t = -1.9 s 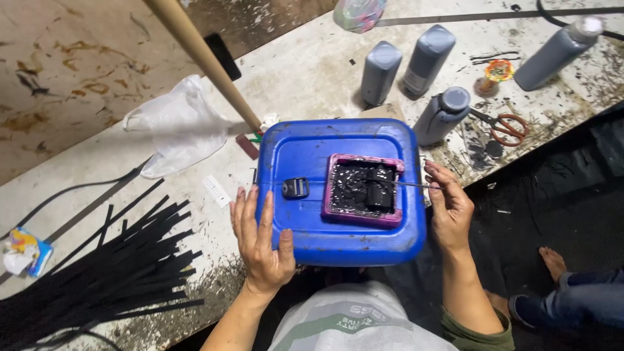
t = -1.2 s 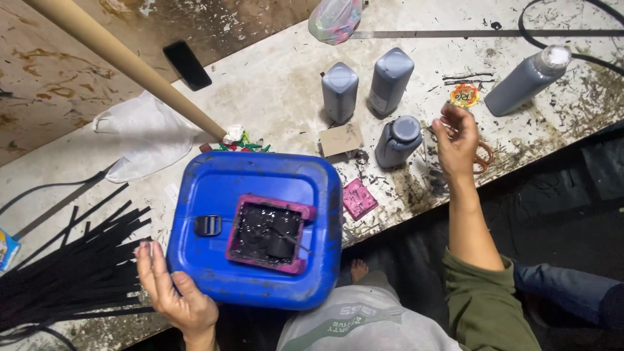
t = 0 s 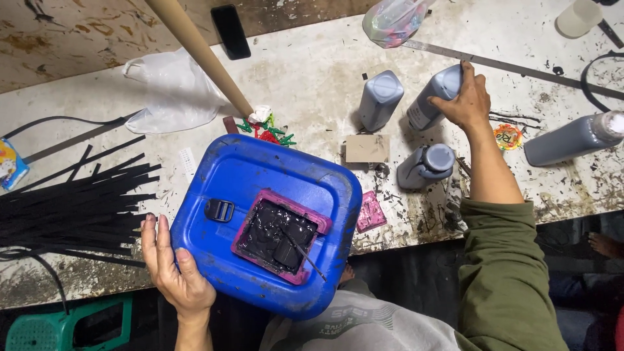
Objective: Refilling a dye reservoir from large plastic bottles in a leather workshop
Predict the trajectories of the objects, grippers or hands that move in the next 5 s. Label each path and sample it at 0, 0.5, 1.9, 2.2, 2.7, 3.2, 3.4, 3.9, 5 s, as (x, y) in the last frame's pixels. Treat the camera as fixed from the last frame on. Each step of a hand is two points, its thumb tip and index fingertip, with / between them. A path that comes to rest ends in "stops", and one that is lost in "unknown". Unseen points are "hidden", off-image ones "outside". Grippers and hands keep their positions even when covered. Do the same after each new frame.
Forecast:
grey dye bottle labelled Champions Black: (434, 98) (462, 75) (343, 101) (322, 123) (297, 144) (315, 151) (357, 152) (374, 167) (380, 171)
grey screw cap: hidden hidden (259, 172) (238, 192) (216, 213) (228, 217) (237, 211) (250, 207) (230, 212)
left hand: (179, 254)/(160, 219) (180, 251)/(162, 217) (182, 242)/(156, 196) (195, 222)/(185, 175) (221, 198)/(239, 152) (240, 209)/(265, 164) (240, 215)/(261, 166) (237, 219)/(270, 172) (202, 199)/(245, 199)
right hand: (429, 98)/(465, 62) (458, 73)/(509, 28) (372, 90)/outside (351, 130)/outside (318, 152)/outside (351, 162)/outside (338, 190)/(455, 99) (341, 202)/(424, 145) (370, 199)/(444, 98)

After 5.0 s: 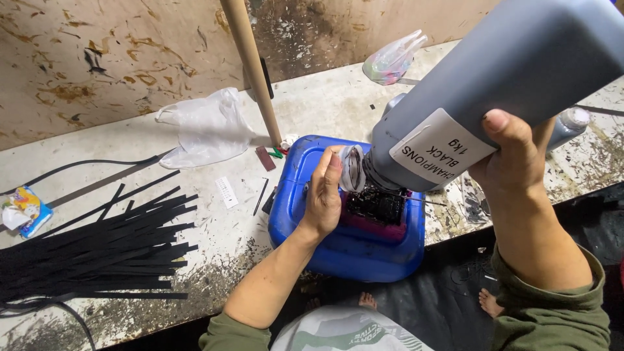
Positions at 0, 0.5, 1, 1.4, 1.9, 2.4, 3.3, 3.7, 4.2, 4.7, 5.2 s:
grey dye bottle labelled Champions Black: (490, 98) (492, 90) (493, 88) (494, 88) (491, 88) (483, 94) (475, 100) (478, 100) (488, 104) (489, 103) (479, 105)
grey screw cap: (352, 169) (350, 167) (357, 171) (359, 173) (364, 176) (362, 179) (360, 183) (355, 177) stops
left hand: (337, 156)/(358, 160) (328, 152)/(362, 148) (337, 153)/(371, 168) (337, 155)/(372, 167) (342, 156)/(380, 181) (343, 157)/(382, 185) (342, 163)/(378, 161) (377, 197)/(348, 157) (376, 198)/(360, 153) (382, 200)/(360, 151) (369, 190)/(372, 150)
right hand: (491, 113)/(523, 49) (499, 102)/(508, 47) (519, 87)/(490, 56) (522, 87)/(492, 51) (523, 81)/(495, 47) (501, 99)/(481, 63) (467, 139)/(516, 89) (454, 135)/(524, 81) (470, 134)/(536, 85) (463, 142)/(538, 88) (459, 147)/(524, 98)

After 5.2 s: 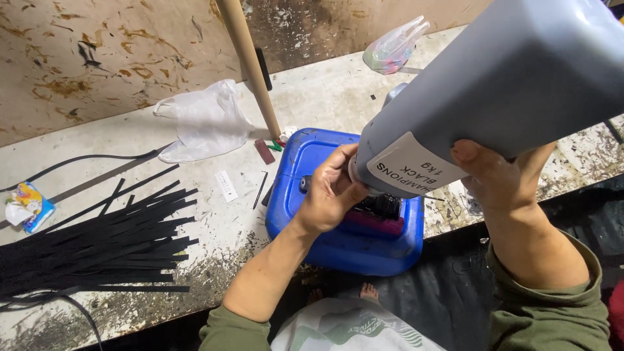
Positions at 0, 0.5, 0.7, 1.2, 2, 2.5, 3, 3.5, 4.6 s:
grey dye bottle labelled Champions Black: (483, 98) (489, 97) (486, 96) (492, 93) (488, 104) (490, 98) (516, 59) (479, 71) (446, 116)
grey screw cap: (357, 172) (366, 176) (362, 174) (363, 169) (357, 172) (364, 173) (437, 112) (446, 105) hidden
left hand: (368, 187)/(371, 145) (371, 186)/(381, 152) (378, 195)/(373, 147) (363, 180)/(374, 146) (370, 192)/(366, 144) (389, 212)/(350, 140) (337, 224)/(336, 213) (331, 224)/(323, 212) (327, 219)/(311, 208)
right hand: (461, 142)/(530, 90) (463, 138)/(533, 78) (462, 138)/(531, 80) (466, 130)/(544, 67) (468, 141)/(546, 83) (471, 136)/(547, 79) (491, 68)/(604, 37) (468, 71)/(528, 48) (447, 111)/(472, 94)

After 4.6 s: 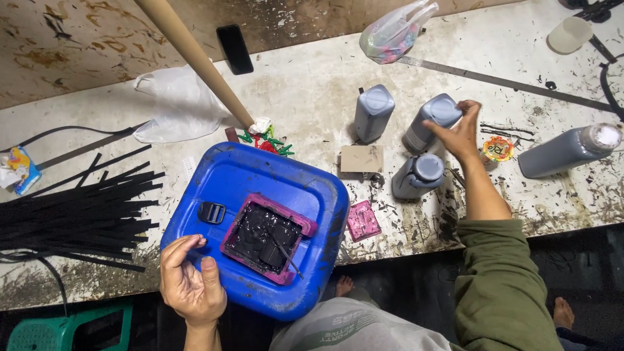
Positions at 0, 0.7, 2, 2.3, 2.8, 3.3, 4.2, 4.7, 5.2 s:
grey dye bottle with white sealed top: (566, 151) (570, 149) (571, 185) (493, 278) outside (115, 324) (126, 252) (132, 250) (132, 251)
left hand: (206, 258)/(195, 240) (207, 252)/(198, 234) (199, 265)/(195, 244) (193, 277)/(196, 254) outside/(137, 347) outside/(116, 290) (143, 273)/(144, 232) (135, 250)/(143, 233) (145, 239)/(152, 237)
right hand: (425, 122)/(461, 103) (562, 129)/(617, 119) (567, 171)/(619, 169) (495, 273)/(559, 261) outside (127, 341)/(139, 307) (129, 256)/(139, 241) (152, 236)/(159, 237) (134, 239)/(139, 235)

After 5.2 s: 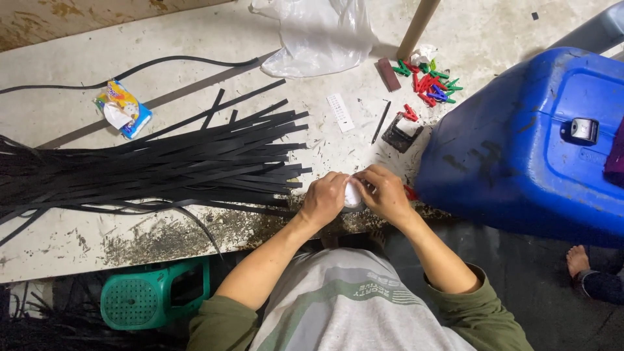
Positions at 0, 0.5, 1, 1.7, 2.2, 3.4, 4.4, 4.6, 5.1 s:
left hand: (348, 183)/(348, 182) (346, 176)/(349, 179) (338, 194)/(347, 173) (351, 208)/(341, 171) (351, 206)/(341, 167) (355, 213)/(353, 188) (343, 205)/(343, 207) (342, 204)/(342, 206) (350, 210)/(344, 204)
right hand: (353, 182)/(354, 178) (354, 176)/(354, 176) (351, 207)/(353, 201) (363, 205)/(375, 179) (359, 202)/(369, 181) (363, 204)/(362, 180) (353, 209)/(355, 207) (353, 209)/(355, 209) (363, 213)/(364, 206)

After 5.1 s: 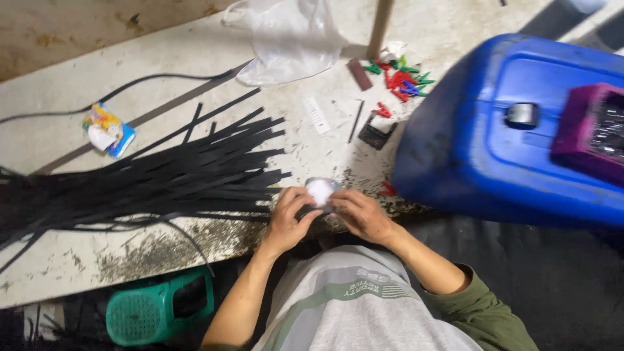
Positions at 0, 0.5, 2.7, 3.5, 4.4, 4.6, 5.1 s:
grey dye bottle with white sealed top: (321, 193) (342, 194) (335, 207) (331, 198) stops
scissors with red-brown handles: hidden outside outside (349, 214) (354, 180) (352, 178) (344, 183)
left hand: (320, 211)/(313, 206) (332, 200)/(325, 198) (320, 216)/(323, 210) (321, 203)/(327, 204) (329, 212)/(316, 212) (329, 204)/(314, 211) (320, 209)/(320, 214)
right hand: (331, 213)/(331, 205) (443, 249)/(423, 237) outside (379, 203)/(376, 192) (355, 193)/(363, 184) (355, 191)/(358, 179) (327, 202)/(350, 210)

